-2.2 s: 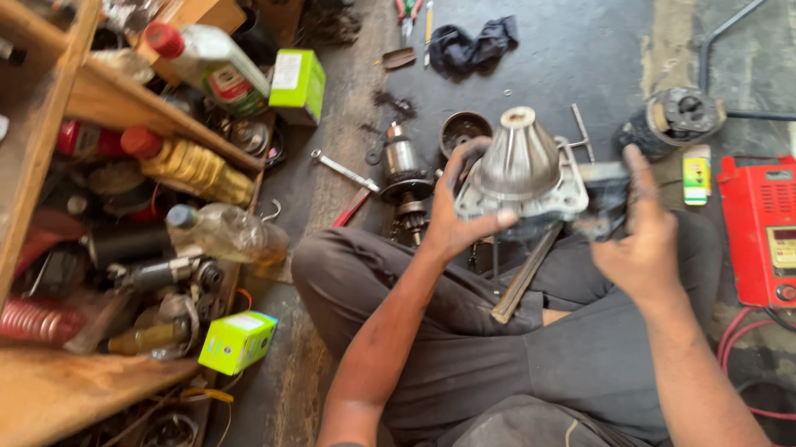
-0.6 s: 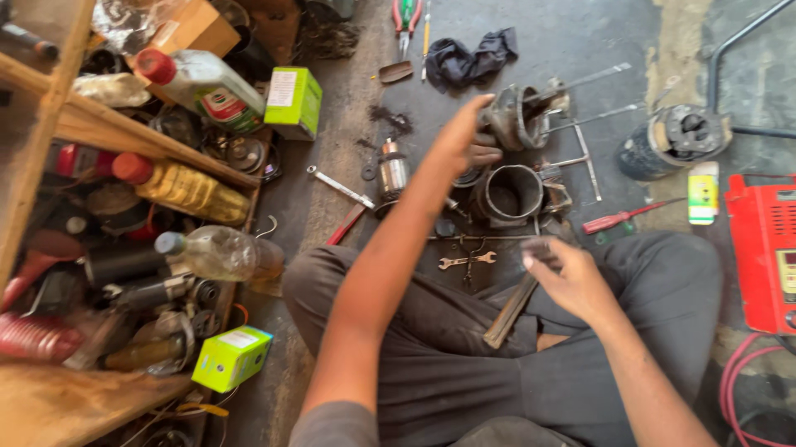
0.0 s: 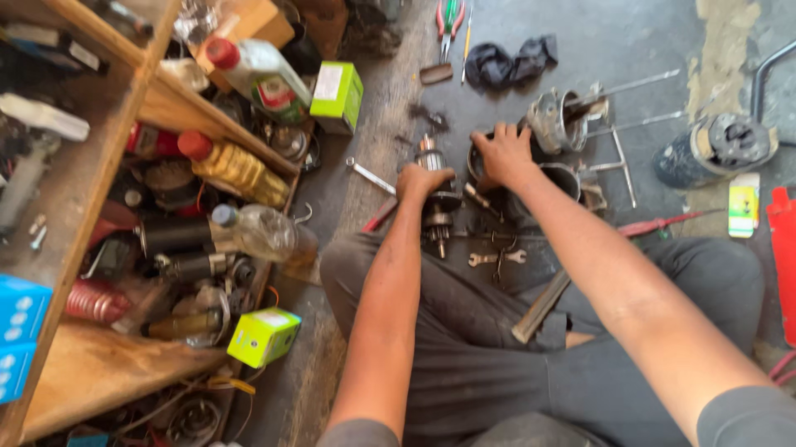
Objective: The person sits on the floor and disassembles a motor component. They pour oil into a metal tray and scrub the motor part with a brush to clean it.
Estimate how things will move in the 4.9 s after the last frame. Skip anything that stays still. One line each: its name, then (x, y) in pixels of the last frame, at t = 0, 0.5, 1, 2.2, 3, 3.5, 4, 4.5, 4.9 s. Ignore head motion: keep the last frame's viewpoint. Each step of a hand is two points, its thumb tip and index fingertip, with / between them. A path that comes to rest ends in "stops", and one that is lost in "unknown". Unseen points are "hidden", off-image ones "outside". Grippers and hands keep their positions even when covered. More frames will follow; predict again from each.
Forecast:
motor armature with pinion gear: (434, 186) (512, 217) hidden hidden hidden hidden hidden hidden hidden
round metal end cap: (490, 164) (601, 181) (550, 248) (533, 236) (542, 242) (549, 246) (545, 253) (555, 264) (555, 271)
left hand: (454, 175)/(410, 174) (519, 215)/(483, 172) (542, 248)/(519, 208) (537, 252)/(516, 204) (541, 256)/(522, 209) (553, 266)/(526, 209) (557, 267)/(531, 208) (562, 274)/(541, 219) (558, 277)/(538, 216)
right hand: (479, 162)/(470, 128) (617, 196)/(642, 142) (515, 280)/(573, 238) (515, 275)/(527, 186) (523, 275)/(537, 194) (568, 282)/(517, 208) (556, 259)/(569, 180) (559, 285)/(540, 225) (577, 316)/(524, 234)

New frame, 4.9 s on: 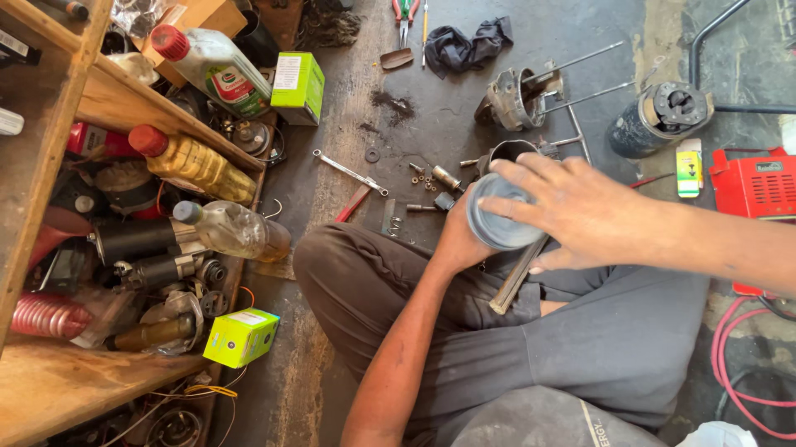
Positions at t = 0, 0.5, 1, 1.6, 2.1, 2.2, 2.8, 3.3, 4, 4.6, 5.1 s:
round metal end cap: (505, 211) (491, 206) (490, 199) (488, 205) (497, 206) (499, 204) (502, 201) (504, 202) (497, 198) (496, 189) (487, 198)
left hand: (519, 237)/(497, 182) (505, 231)/(485, 182) (508, 228)/(485, 175) (504, 232)/(483, 180) (510, 233)/(491, 177) (512, 231)/(491, 175) (512, 227)/(494, 175) (515, 229)/(498, 172) (509, 231)/(481, 161) (498, 237)/(472, 143) (498, 213)/(486, 173)
right hand: (536, 266)/(481, 192) (526, 235)/(467, 177) (496, 201)/(501, 157) (500, 246)/(467, 175) (534, 233)/(460, 197) (505, 213)/(481, 157) (523, 240)/(477, 158) (487, 211)/(492, 151) (475, 222)/(512, 149) (486, 208)/(518, 145) (469, 230)/(496, 150)

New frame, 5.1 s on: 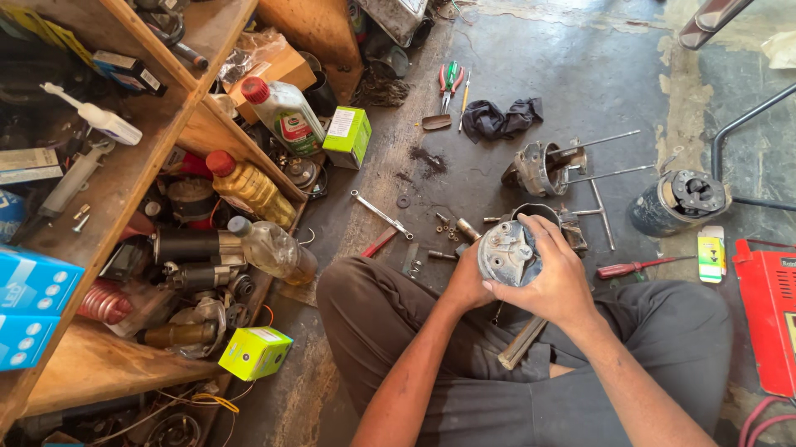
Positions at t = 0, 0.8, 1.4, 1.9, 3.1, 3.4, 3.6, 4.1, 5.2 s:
motor armature with pinion gear: hidden hidden (502, 251) (497, 244) (470, 243) (425, 212) (415, 185) (418, 176) (413, 195)
round metal end cap: (511, 255) (511, 251) (590, 209) (597, 241) (597, 239) (613, 232) stops
left hand: (518, 274)/(511, 236) (521, 272)/(514, 236) (514, 281)/(503, 230) (516, 268)/(499, 226) (478, 237)/(455, 218) (384, 194)/(389, 186) (402, 161)/(390, 157) (433, 171)/(405, 156) (423, 167)/(388, 170)
right hand: (491, 283)/(523, 215) (495, 280)/(519, 216) (563, 255)/(591, 183) (640, 221)/(569, 218) (621, 254)/(608, 248) (585, 269)/(596, 256) (572, 261)/(582, 245) (558, 237)/(571, 222) (594, 230)/(599, 231)

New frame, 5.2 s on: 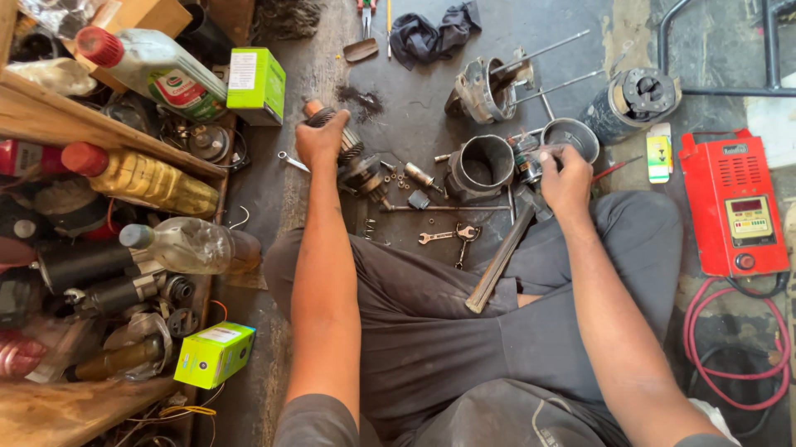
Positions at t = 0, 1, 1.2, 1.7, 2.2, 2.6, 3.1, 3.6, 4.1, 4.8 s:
motor armature with pinion gear: (345, 149) (363, 131) (362, 130) (360, 139) stops
hollow cylindrical motor casing: (481, 168) (481, 168) (481, 168) (481, 168) (481, 168) (481, 168) (481, 168) (481, 168) (483, 162) (767, 23)
wooden-handled hammer: (502, 256) (502, 256) (502, 256) (502, 256) (502, 256) (506, 261) (722, 230) (685, 230) (670, 212) (652, 191)
dark T-handle socket wrench: (450, 207) (450, 207) (450, 207) (450, 207) (450, 207) (450, 207) (450, 207) (450, 207) (472, 206) (478, 169)
small open-ended spanner: (446, 235) (446, 235) (446, 235) (446, 235) (446, 235) (446, 235) (446, 235) (445, 223) (443, 213) (431, 193)
left hand: (348, 113)/(310, 124) (390, 124)/(341, 111) (388, 121)/(341, 109) (373, 116)/(337, 115) (391, 133)/(360, 120) (512, 287)/(489, 267) (571, 313)/(563, 312) (442, 226)/(438, 217) (423, 190)/(419, 186) (443, 178)/(437, 164)
right hand: (547, 151)/(553, 150) (534, 172)/(543, 172) (549, 157)/(550, 156) (554, 162)/(565, 153) (509, 180)/(539, 154) (533, 197)/(538, 170) (706, 235)/(703, 232) (700, 265)/(719, 275) (465, 184)/(495, 122) (759, 11)/outside

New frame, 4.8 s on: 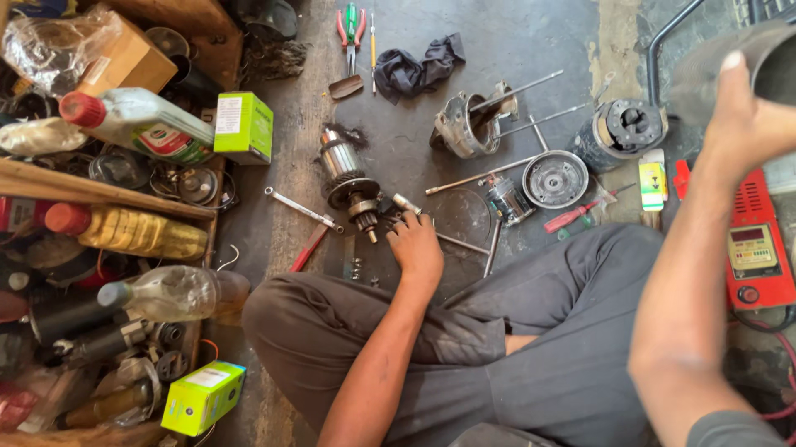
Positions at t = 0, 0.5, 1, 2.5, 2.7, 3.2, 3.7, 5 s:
hollow cylindrical motor casing: (740, 77) (650, 67) (628, 90) stops
small cylindrical solenoid: (507, 200) (507, 200) (507, 200) (488, 201) (488, 196) (501, 222) stops
dark T-handle socket wrench: (454, 241) (444, 237) (417, 247) (276, 184) stops
small open-ended spanner: (415, 248) (405, 234) hidden (405, 257) stops
small dark spanner: (450, 309) (450, 309) (450, 309) (450, 309) (450, 309) (450, 309) (450, 309) (385, 286)
short silver spanner: hidden hidden hidden (368, 323) (368, 323) (368, 323) (368, 323) (292, 303)
left hand: (426, 234)/(419, 220) (454, 248)/(460, 235) (449, 233)/(437, 214) (261, 345)/(239, 323) (285, 375)/(259, 349) outside outside (328, 322)/(324, 317)
right hand: (729, 69)/outside (623, 82)/(689, 34) (521, 202)/(539, 181) (484, 231)/(504, 197) (487, 228)/(507, 194) (498, 279)/(510, 237) (492, 370)/(477, 324) (398, 321)/(406, 295)

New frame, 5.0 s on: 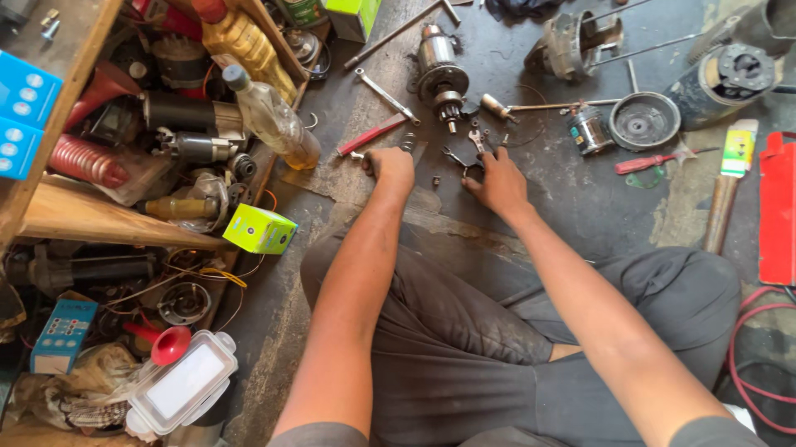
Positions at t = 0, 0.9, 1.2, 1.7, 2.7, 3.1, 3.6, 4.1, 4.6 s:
small dark spanner: (458, 163) (428, 160) (411, 163) (411, 163) (411, 163) (411, 163) (411, 163) (411, 163) hidden
rectangular metal tray: hidden hidden hidden (691, 98) (587, 225) (586, 214) stops
left hand: (397, 175)/(393, 173) (415, 124)/(411, 116) (419, 115)/(414, 102) (490, 108)/(487, 90) (476, 139)/(455, 153) (467, 93)/(459, 108) (458, 90)/(455, 107) (418, 46)/(411, 64) (506, 66)/(467, 51)
right hand: (467, 182)/(483, 162) (425, 181)/(433, 161) (511, 127)/(518, 116) (564, 185)/(573, 184) (517, 266)/(510, 269) (535, 286)/(527, 276) (699, 311)/(711, 312) (692, 309)/(706, 312) (691, 307)/(705, 311)

